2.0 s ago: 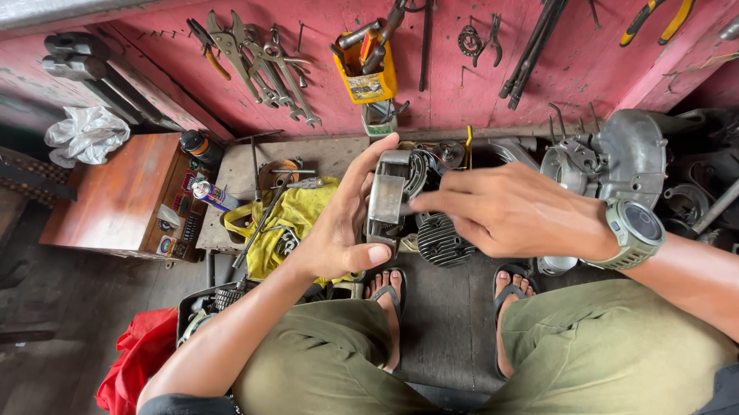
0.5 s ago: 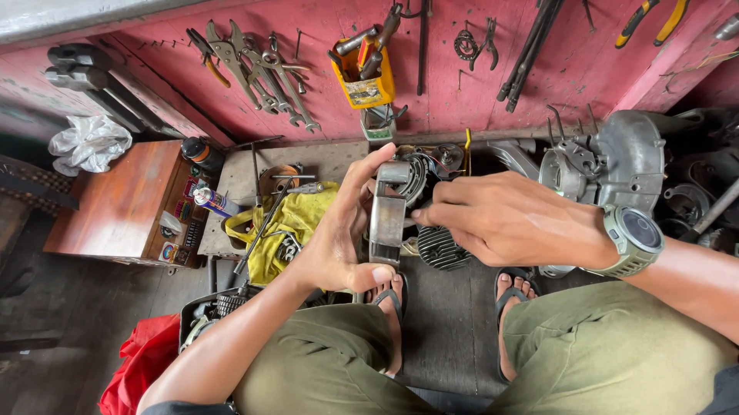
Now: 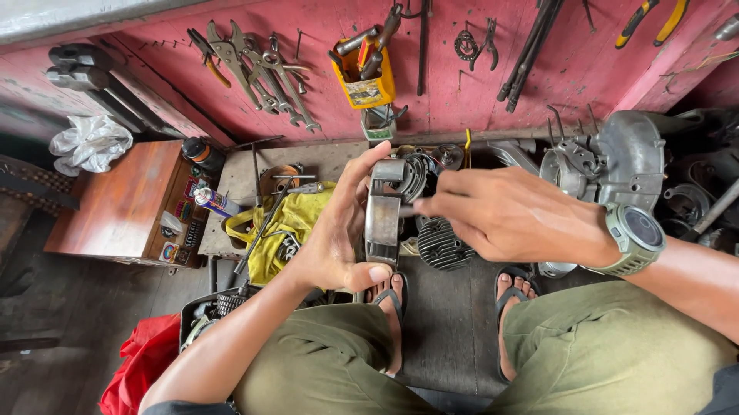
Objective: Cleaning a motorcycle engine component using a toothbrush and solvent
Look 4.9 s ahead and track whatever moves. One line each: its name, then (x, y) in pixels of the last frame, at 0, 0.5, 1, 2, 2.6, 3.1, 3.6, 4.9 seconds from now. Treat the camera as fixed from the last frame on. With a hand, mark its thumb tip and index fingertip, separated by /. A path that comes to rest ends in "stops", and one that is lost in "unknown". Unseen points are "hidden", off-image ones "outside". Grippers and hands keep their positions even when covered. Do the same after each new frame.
green and white toothbrush: (415, 211) (416, 196) (419, 220) (418, 202) (417, 196) (425, 206) (416, 200) (417, 217)
right hand: (451, 218)/(422, 208) (452, 205)/(425, 191) (451, 219)/(427, 215) (450, 206)/(426, 196) (448, 202)/(428, 192) (456, 205)/(437, 200) (442, 204)/(438, 198) (439, 221)/(435, 217)

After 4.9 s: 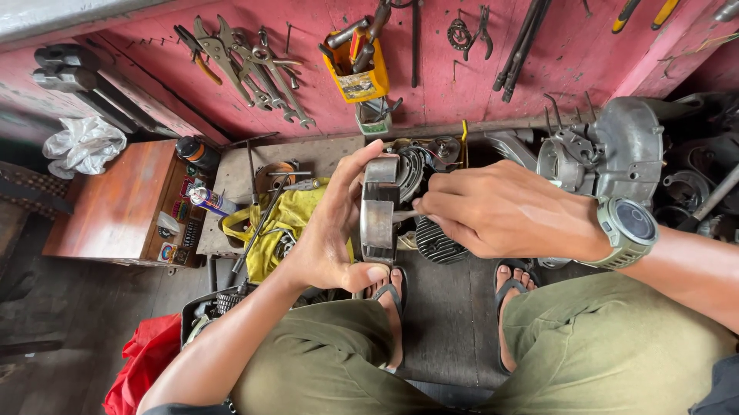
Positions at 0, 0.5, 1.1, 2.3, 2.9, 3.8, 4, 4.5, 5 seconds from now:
green and white toothbrush: (412, 213) (411, 183) (412, 193) (412, 195) (412, 191) (413, 184) (415, 181) (414, 193) (414, 213)
left hand: (382, 268)/(380, 147) (381, 268)/(376, 143) (386, 263)/(377, 141) (385, 261)/(377, 141) (385, 263)/(380, 140) (386, 272)/(359, 150) (388, 270)/(364, 163) (394, 266)/(372, 172) (395, 274)/(379, 179)
right hand: (434, 217)/(430, 212) (441, 191)/(430, 180) (436, 197)/(423, 186) (435, 199)/(428, 191) (433, 196)/(428, 188) (438, 188)/(428, 175) (443, 184)/(431, 175) (437, 198)/(430, 192) (440, 215)/(431, 215)

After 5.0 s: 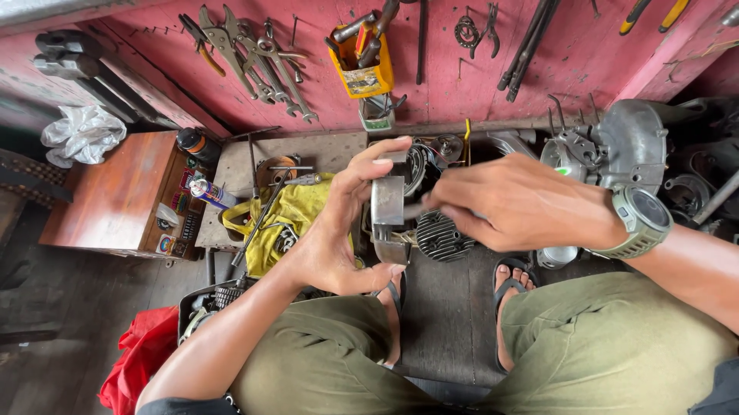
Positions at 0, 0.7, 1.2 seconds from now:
right hand: (446, 211)/(437, 211) (452, 196)/(442, 192) (447, 214)/(435, 215)

